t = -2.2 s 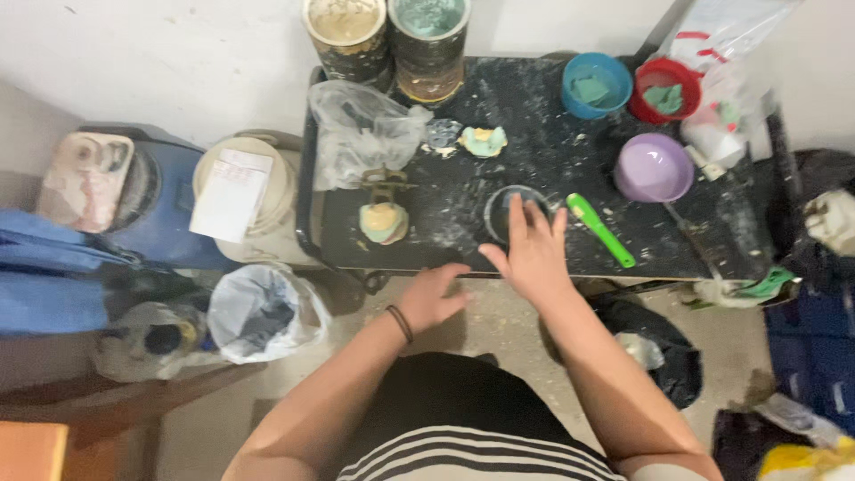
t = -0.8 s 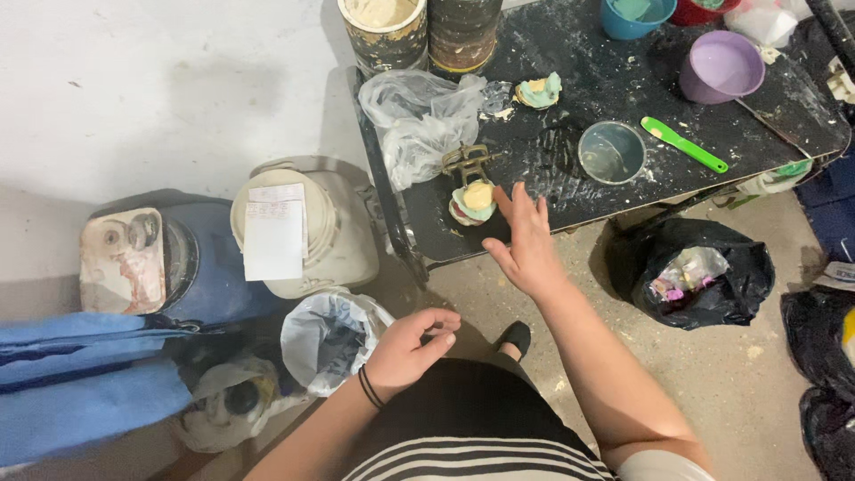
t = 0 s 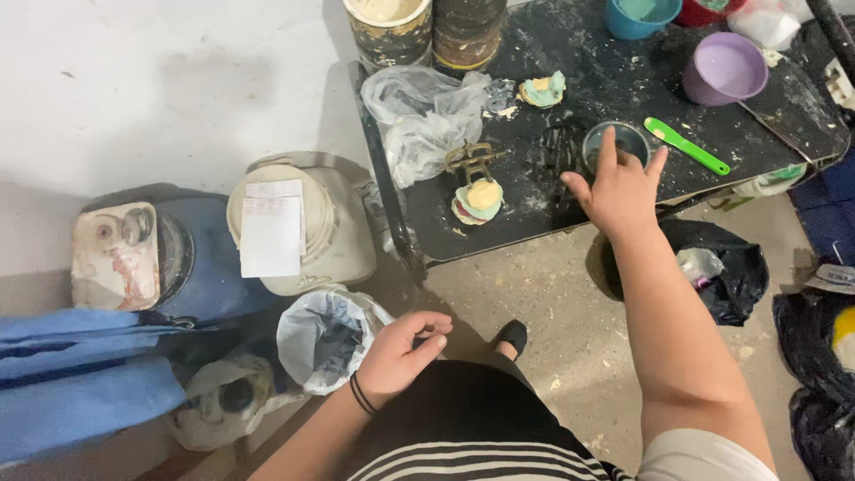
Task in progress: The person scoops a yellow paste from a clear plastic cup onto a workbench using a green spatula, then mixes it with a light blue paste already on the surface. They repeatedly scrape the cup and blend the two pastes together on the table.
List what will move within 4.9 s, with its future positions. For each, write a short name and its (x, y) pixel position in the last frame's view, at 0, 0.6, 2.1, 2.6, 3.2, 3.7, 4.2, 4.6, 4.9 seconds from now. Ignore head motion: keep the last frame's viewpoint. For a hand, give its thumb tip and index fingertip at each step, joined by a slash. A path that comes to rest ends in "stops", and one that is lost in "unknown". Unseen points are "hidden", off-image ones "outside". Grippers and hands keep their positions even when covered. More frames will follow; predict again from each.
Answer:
left hand: (440, 339)/(448, 320) (434, 345)/(441, 325) (432, 347)/(440, 331) (438, 345)/(445, 327) (429, 344)/(437, 326) (427, 348)/(434, 329) (428, 350)/(435, 332) stops
right hand: (565, 172)/(611, 129) (461, 252)/(477, 205) (578, 164)/(622, 128) (576, 174)/(611, 139) (453, 266)/(469, 223) (455, 266)/(464, 228) (459, 270)/(469, 226) (468, 275)/(480, 238) (502, 238)/(509, 185)

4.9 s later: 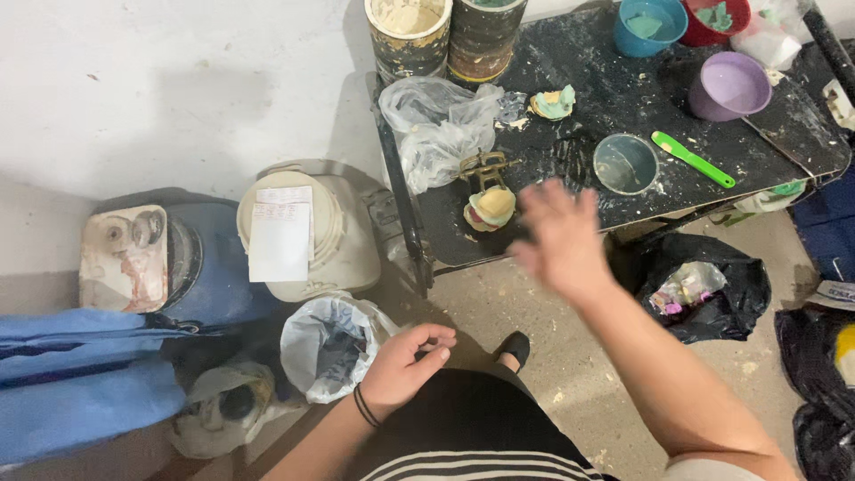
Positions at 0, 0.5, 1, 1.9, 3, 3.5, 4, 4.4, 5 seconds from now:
right hand: (514, 243)/(522, 190) (583, 185)/(621, 165) (541, 229)/(548, 185) (487, 273)/(508, 248) (583, 181)/(624, 147) (501, 275)/(510, 254) (488, 276)/(503, 246) (500, 263)/(517, 240) (505, 232)/(517, 206)

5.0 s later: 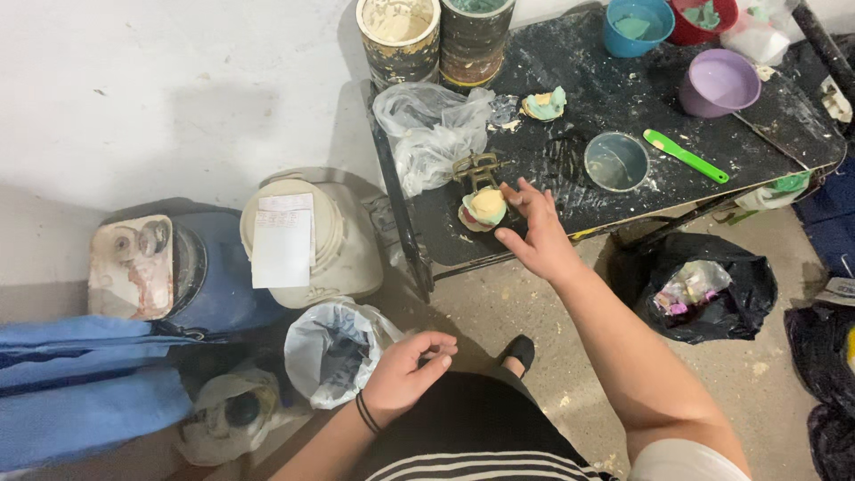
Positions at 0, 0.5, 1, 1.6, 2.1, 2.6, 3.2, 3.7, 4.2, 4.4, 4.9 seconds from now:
right hand: (498, 231)/(510, 206) (499, 244)/(512, 221) (580, 201)/(604, 171) (625, 197)/(622, 170) (560, 190)/(589, 167) (441, 257)/(452, 205) (468, 280)/(467, 222) (485, 279)/(488, 220) (498, 242)/(518, 181) (599, 196)/(654, 147) (617, 194)/(614, 162)

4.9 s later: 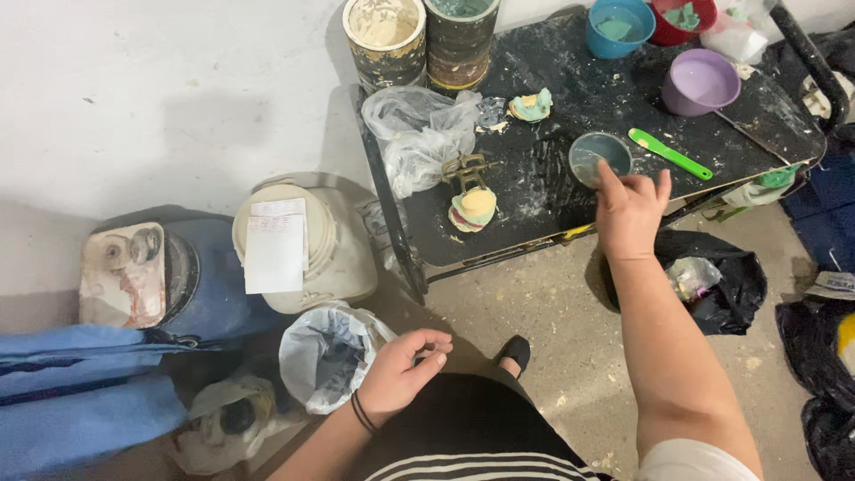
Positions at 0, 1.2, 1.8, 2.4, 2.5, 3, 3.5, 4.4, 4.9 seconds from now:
right hand: (604, 193)/(599, 162) (461, 263)/(467, 215) (470, 242)/(496, 186) (603, 205)/(636, 145) (593, 203)/(631, 147) (517, 216)/(550, 158) (505, 218)/(533, 172) (506, 225)/(519, 170) (519, 226)/(522, 170)

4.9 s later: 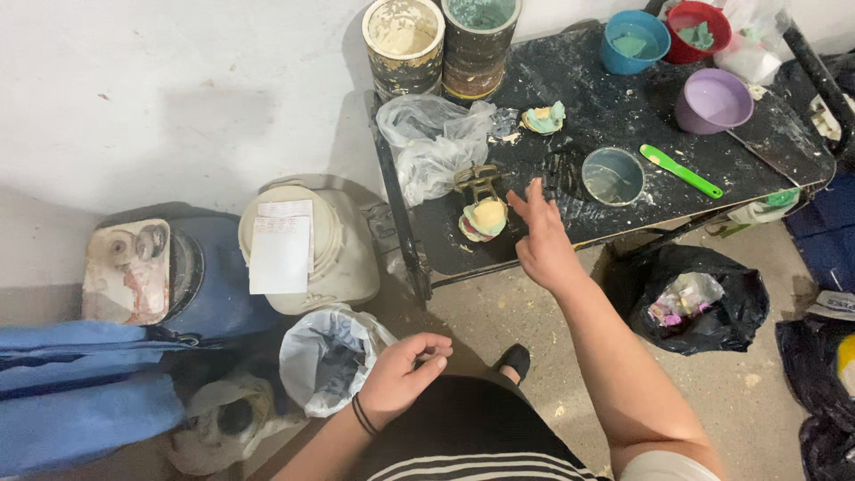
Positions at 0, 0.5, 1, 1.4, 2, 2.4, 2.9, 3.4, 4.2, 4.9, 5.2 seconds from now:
clear plastic cup: (612, 176) (612, 176) (612, 176) (612, 176) (612, 176) (612, 176) (623, 180) (713, 186) (721, 189) (742, 195) (735, 199)
green spatula: (681, 171) (681, 171) (681, 171) (681, 171) (689, 163) (675, 165) (702, 161) (768, 157) (784, 197) (835, 170) (797, 209)
left hand: (442, 360)/(449, 343) (441, 360)/(448, 342) (447, 362)/(455, 346) (449, 363)/(457, 347) (538, 307)/(542, 297) (605, 174)/(582, 160) (609, 169)/(587, 171) (699, 163)/(698, 153) (706, 153)/(712, 157) (750, 156)/(747, 162) (738, 159)/(727, 167)
right hand: (531, 237)/(537, 183) (568, 238)/(612, 180) (608, 205)/(605, 173) (614, 205)/(610, 188) (692, 201)/(708, 173) (676, 187)/(692, 179) (680, 180)/(664, 179) (776, 179)/(774, 171) (786, 231)/(773, 225) outside (814, 215)/(821, 238)

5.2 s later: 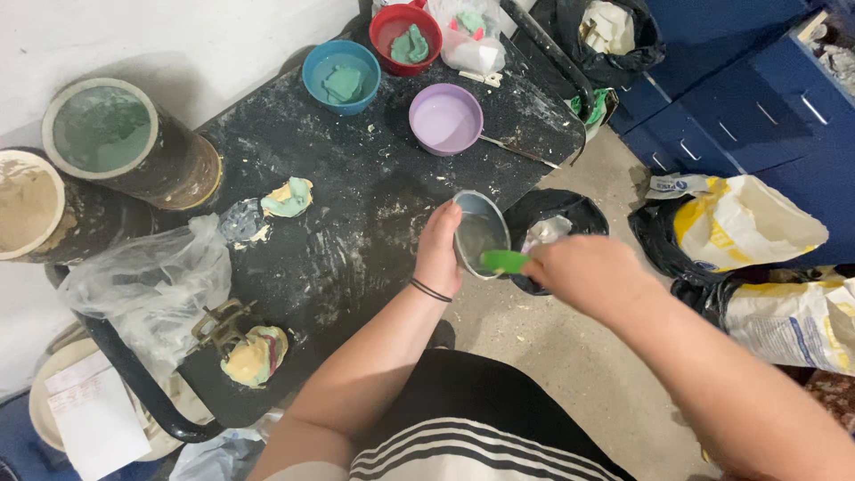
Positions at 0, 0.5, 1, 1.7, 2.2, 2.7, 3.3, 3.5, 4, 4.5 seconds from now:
clear plastic cup: (481, 235) (484, 232) (488, 241) (402, 260) (369, 265) (370, 268) (370, 268) (370, 268) (371, 267) (385, 211)
green spatula: (512, 262) (683, 227) (667, 204) (423, 210) (369, 256) (369, 256) (369, 256) (369, 256) (368, 254) (377, 202)
purple bowl: (445, 120) (445, 120) (445, 120) (445, 120) (445, 120) (407, 134) (262, 127) stops
left hand: (461, 206)/(466, 201) (453, 203)/(477, 200) (459, 214)/(477, 207) (378, 276)/(373, 260) (351, 292)/(342, 279) (353, 321)/(335, 297) (325, 363)/(324, 329) (340, 344)/(337, 309) (368, 290)/(342, 268) (382, 236)/(353, 226)
right hand: (525, 265)/(544, 275) (685, 258)/(674, 249) (668, 231)/(663, 232) (446, 236)/(440, 224) (437, 188)/(439, 163) (428, 173)/(434, 160) (291, 158)/(294, 148) (293, 160)/(292, 146) (388, 267)/(383, 246) (415, 206)/(403, 198)

